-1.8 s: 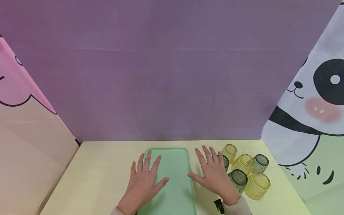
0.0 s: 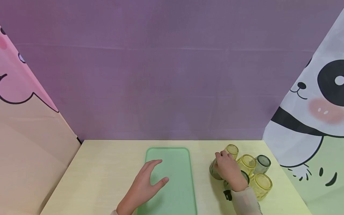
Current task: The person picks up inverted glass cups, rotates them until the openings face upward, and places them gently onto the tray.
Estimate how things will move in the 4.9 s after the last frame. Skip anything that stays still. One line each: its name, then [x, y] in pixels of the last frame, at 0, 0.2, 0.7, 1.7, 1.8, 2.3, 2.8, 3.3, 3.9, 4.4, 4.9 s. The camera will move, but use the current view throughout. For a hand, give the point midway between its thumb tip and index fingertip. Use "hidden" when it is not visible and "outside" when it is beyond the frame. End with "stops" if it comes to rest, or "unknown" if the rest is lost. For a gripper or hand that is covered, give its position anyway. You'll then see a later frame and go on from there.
gray-green glass cup: [217, 168] [217, 168] [215, 168] [202, 166] [201, 167] [194, 167] [189, 169] [185, 170] [184, 171] [181, 172] [168, 167]
left hand: [161, 167] [161, 167] [161, 167] [161, 167] [161, 167] [164, 169] [167, 170] [168, 170] [168, 170] [168, 169] [162, 163]
right hand: [211, 159] [211, 159] [208, 158] [199, 157] [198, 157] [195, 159] [190, 161] [188, 162] [187, 163] [187, 162] [191, 166]

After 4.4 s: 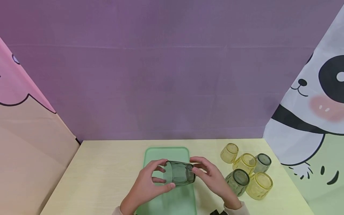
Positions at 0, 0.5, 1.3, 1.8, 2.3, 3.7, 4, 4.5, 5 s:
gray-green glass cup: [179, 173] [166, 168] [156, 154] [155, 149] stops
gray-green glass cup: [237, 182] [237, 182] [237, 182] [237, 182] [232, 181] [223, 181] [219, 179] [213, 176] [203, 169]
left hand: [167, 170] [161, 163] [152, 148] [151, 144] [151, 144] [150, 154] [154, 160] [156, 164] [158, 165]
right hand: [186, 163] [190, 166] [213, 168] [221, 172] [226, 172] [219, 171] [215, 170] [212, 168] [207, 165]

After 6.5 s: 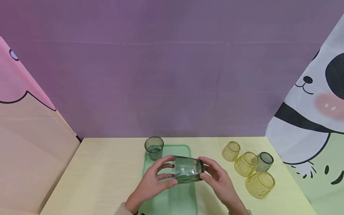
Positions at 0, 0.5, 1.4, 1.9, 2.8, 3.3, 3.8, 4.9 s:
gray-green glass cup: [188, 170] [187, 168] [180, 154] [180, 148] stops
large yellow glass cup: [260, 185] [260, 185] [260, 185] [260, 185] [260, 185] [258, 185] hidden [237, 177]
left hand: [170, 166] [171, 165] [175, 149] [176, 144] [177, 142] [176, 142] [177, 142] [173, 153]
right hand: [195, 164] [194, 164] [206, 161] [221, 161] [250, 169] [252, 173] unknown

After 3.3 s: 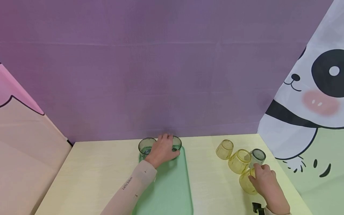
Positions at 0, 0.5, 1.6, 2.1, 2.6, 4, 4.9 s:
large yellow glass cup: [250, 182] hidden [229, 176] [211, 171] [196, 171] [177, 172] [169, 171]
left hand: [171, 142] [171, 142] [167, 154] [165, 161] [163, 164] [162, 168] [160, 167]

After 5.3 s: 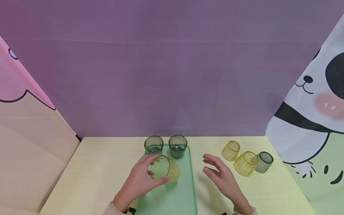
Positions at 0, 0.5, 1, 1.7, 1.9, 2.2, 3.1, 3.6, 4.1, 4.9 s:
large yellow glass cup: [165, 168] [158, 168] [154, 167] stops
large yellow glass cup: [246, 164] [246, 164] [246, 164] [246, 164] [246, 164] [242, 163] [242, 163] [239, 166] [232, 168] [210, 168]
left hand: [161, 164] [156, 163] [153, 161] [152, 161] [153, 161] [152, 161] [152, 160] [153, 158] [158, 160] [164, 162]
right hand: [198, 161] [207, 159] [219, 157] [237, 154] [238, 154] [238, 155] [239, 155] [236, 156] [230, 157] [211, 159]

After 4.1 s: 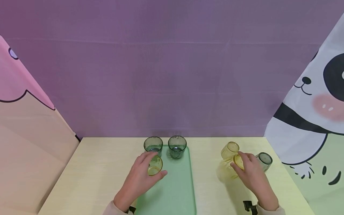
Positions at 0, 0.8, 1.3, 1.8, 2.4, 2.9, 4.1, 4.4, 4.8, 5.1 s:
large yellow glass cup: [231, 168] [209, 168] [196, 170] [193, 169] [191, 169] [190, 169] [174, 167] stops
left hand: [158, 161] [163, 163] [168, 166] [174, 167] [176, 166] [176, 166] [173, 163] [173, 162] stops
right hand: [229, 157] [210, 159] [200, 161] [197, 162] [196, 162] [196, 162] [205, 162] [209, 160] [220, 156] [229, 154]

